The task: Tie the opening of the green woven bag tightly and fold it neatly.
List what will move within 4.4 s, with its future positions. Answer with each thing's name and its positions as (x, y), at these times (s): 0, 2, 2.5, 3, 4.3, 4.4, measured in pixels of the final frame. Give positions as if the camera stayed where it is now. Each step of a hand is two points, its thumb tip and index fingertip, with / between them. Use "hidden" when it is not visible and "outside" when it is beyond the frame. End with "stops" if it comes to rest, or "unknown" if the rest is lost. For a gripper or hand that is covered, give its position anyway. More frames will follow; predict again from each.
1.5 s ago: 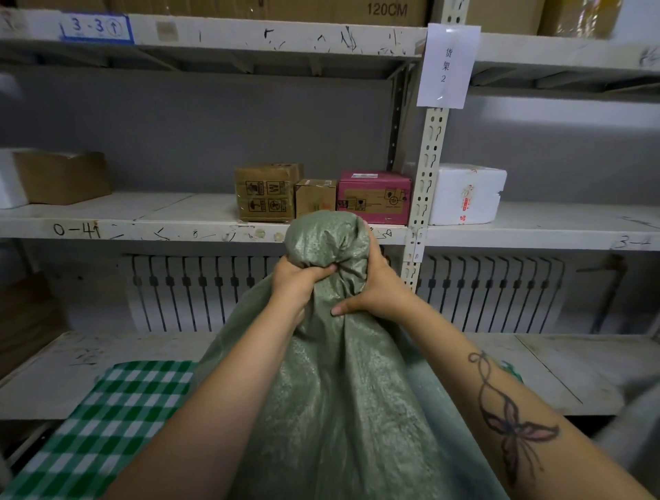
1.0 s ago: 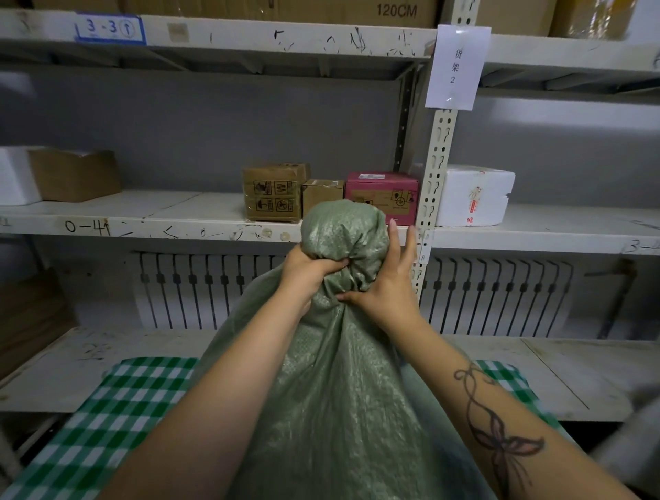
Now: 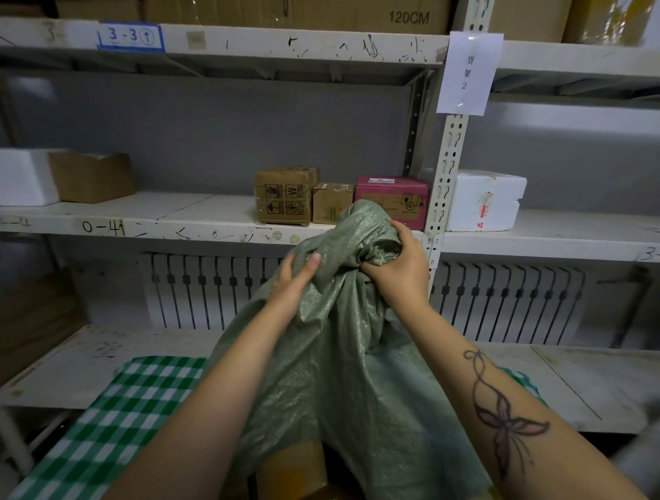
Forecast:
green woven bag: (345, 345) hidden (345, 290) (314, 272) (349, 254) (352, 264)

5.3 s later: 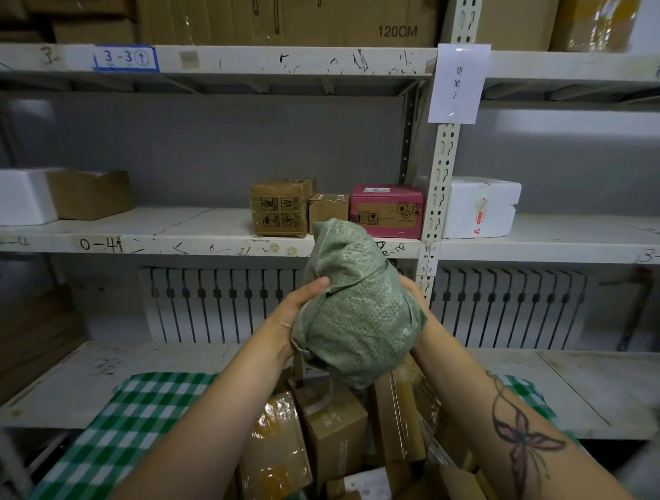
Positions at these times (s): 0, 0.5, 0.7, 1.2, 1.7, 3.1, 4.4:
green woven bag: (356, 304) (327, 288) (341, 315) (343, 314) (363, 297) (545, 327) (524, 389)
left hand: (335, 296)/(352, 287) (283, 268)/(299, 279) (302, 285)/(307, 302) (323, 290)/(318, 289) (352, 264)/(320, 270) (513, 319)/(492, 292) (524, 371)/(513, 356)
right hand: (372, 280)/(385, 289) (422, 266)/(398, 289) (421, 262)/(369, 270) (328, 323)/(332, 258) (368, 292)/(376, 254) (565, 339)/(591, 324) (520, 399)/(553, 404)

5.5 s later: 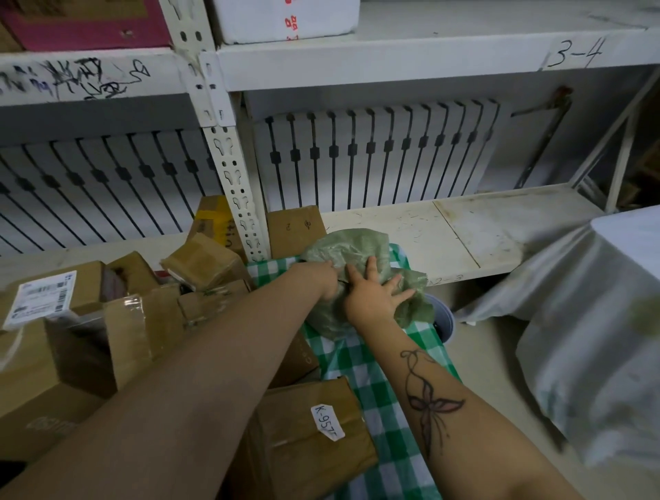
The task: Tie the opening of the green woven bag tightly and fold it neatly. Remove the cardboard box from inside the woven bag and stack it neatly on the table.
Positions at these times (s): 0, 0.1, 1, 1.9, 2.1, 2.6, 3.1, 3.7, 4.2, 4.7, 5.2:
green woven bag: (359, 278) (358, 278) (378, 261) stops
left hand: (325, 286)/(336, 266) (318, 286)/(330, 266) (293, 262)/(297, 261) outside outside outside outside unknown
right hand: (356, 294)/(349, 260) (352, 290)/(347, 255) (298, 282)/(302, 272) outside outside outside outside outside unknown

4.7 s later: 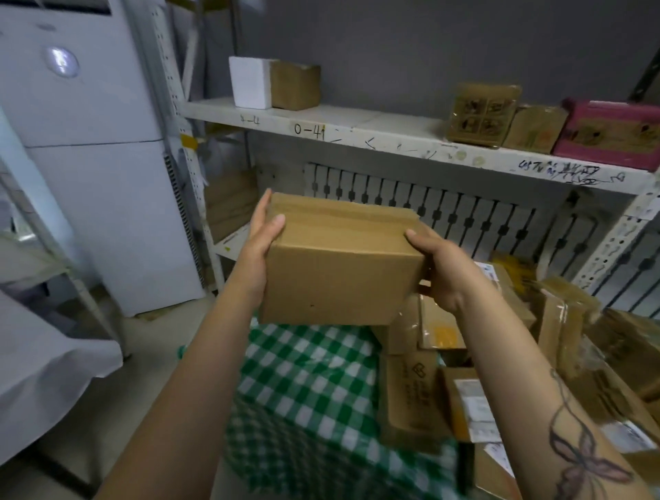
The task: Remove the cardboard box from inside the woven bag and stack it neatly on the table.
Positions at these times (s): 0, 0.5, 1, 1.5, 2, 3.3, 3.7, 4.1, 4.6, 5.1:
large brown cardboard box: (342, 263) (315, 231) (316, 238) (316, 252) (316, 244) stops
small box with handwritten label: (392, 268) (392, 268) (392, 268) (392, 268) (392, 268) (381, 264) (383, 259) (384, 253) (386, 247) (370, 239)
left hand: (284, 208)/(271, 186) (223, 208)/(271, 216) (307, 235)/(295, 239) (319, 250)/(309, 269) (322, 240)/(317, 263) (361, 237)/(365, 238) unknown
right hand: (404, 232)/(405, 220) (354, 223)/(362, 193) (320, 228)/(355, 232) (328, 253)/(340, 244) (322, 250)/(334, 247) (367, 242)/(373, 248) unknown

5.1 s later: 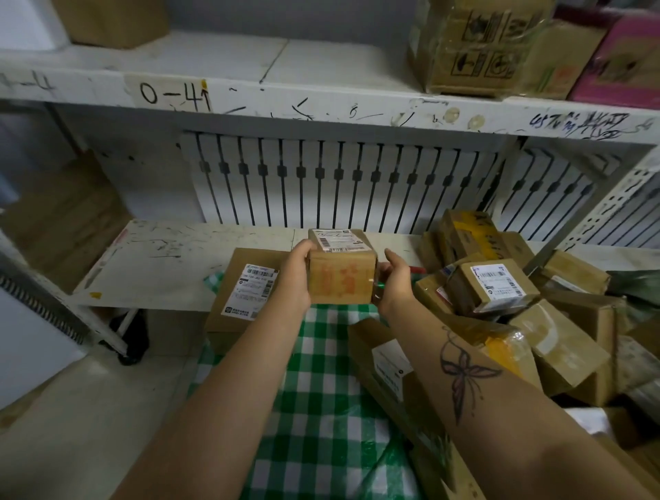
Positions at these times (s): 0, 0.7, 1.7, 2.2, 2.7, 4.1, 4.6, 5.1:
small box with handwritten label: (341, 266) (308, 323) (220, 373) (231, 382) (225, 385) (221, 388) stops
long narrow cardboard box: (392, 373) (392, 373) (392, 373) (392, 373) (392, 373) (360, 347) (343, 322) (334, 306)
left hand: (319, 245)/(330, 253) (271, 287)/(273, 298) (174, 379)/(200, 393) (183, 382)/(207, 409) (210, 364)/(199, 349) (345, 344)/(340, 365) (337, 346)/(320, 355) (332, 329)/(322, 345)
right hand: (384, 251)/(366, 266) (311, 293)/(308, 305) (232, 361)/(243, 354) (240, 383)/(241, 380) (261, 359)/(269, 356) (368, 305)/(373, 306) (364, 317)/(364, 307) (347, 337)/(354, 333)

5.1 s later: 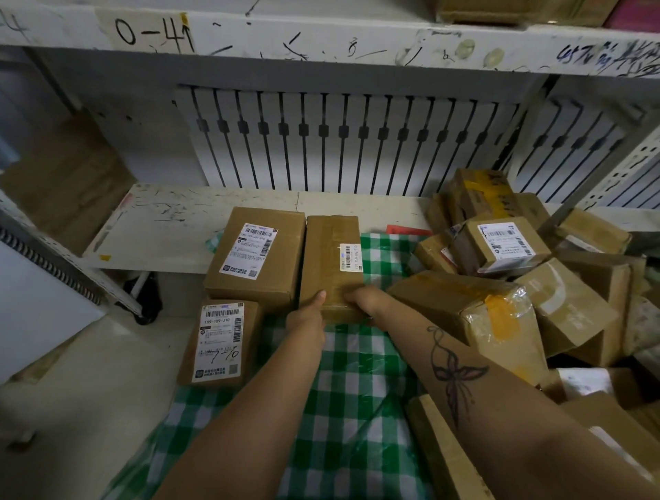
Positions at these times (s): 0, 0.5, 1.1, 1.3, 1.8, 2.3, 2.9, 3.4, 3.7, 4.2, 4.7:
box with shiny yellow tape: (485, 322) (485, 322) (465, 350) (475, 352) (431, 332) (447, 355) (375, 344) (319, 394) (327, 385) (316, 362) (313, 358)
left hand: (330, 288)/(320, 304) (346, 305)/(346, 319) (424, 306)/(445, 332) (439, 298)/(444, 319) (390, 263)/(396, 290) (416, 314)/(386, 303) (334, 336)/(337, 321) (298, 373)/(296, 371) (311, 372)/(317, 383) (330, 362)/(316, 373) (328, 366)/(314, 381)
right hand: (345, 296)/(353, 294) (350, 287)/(352, 280) (457, 290)/(467, 284) (460, 278)/(471, 280) (406, 245)/(394, 255) (392, 267)/(377, 277) (393, 286)/(419, 262) (333, 341)/(333, 337) (349, 331)/(377, 333) (376, 346)/(385, 321) (376, 349)/(385, 321)

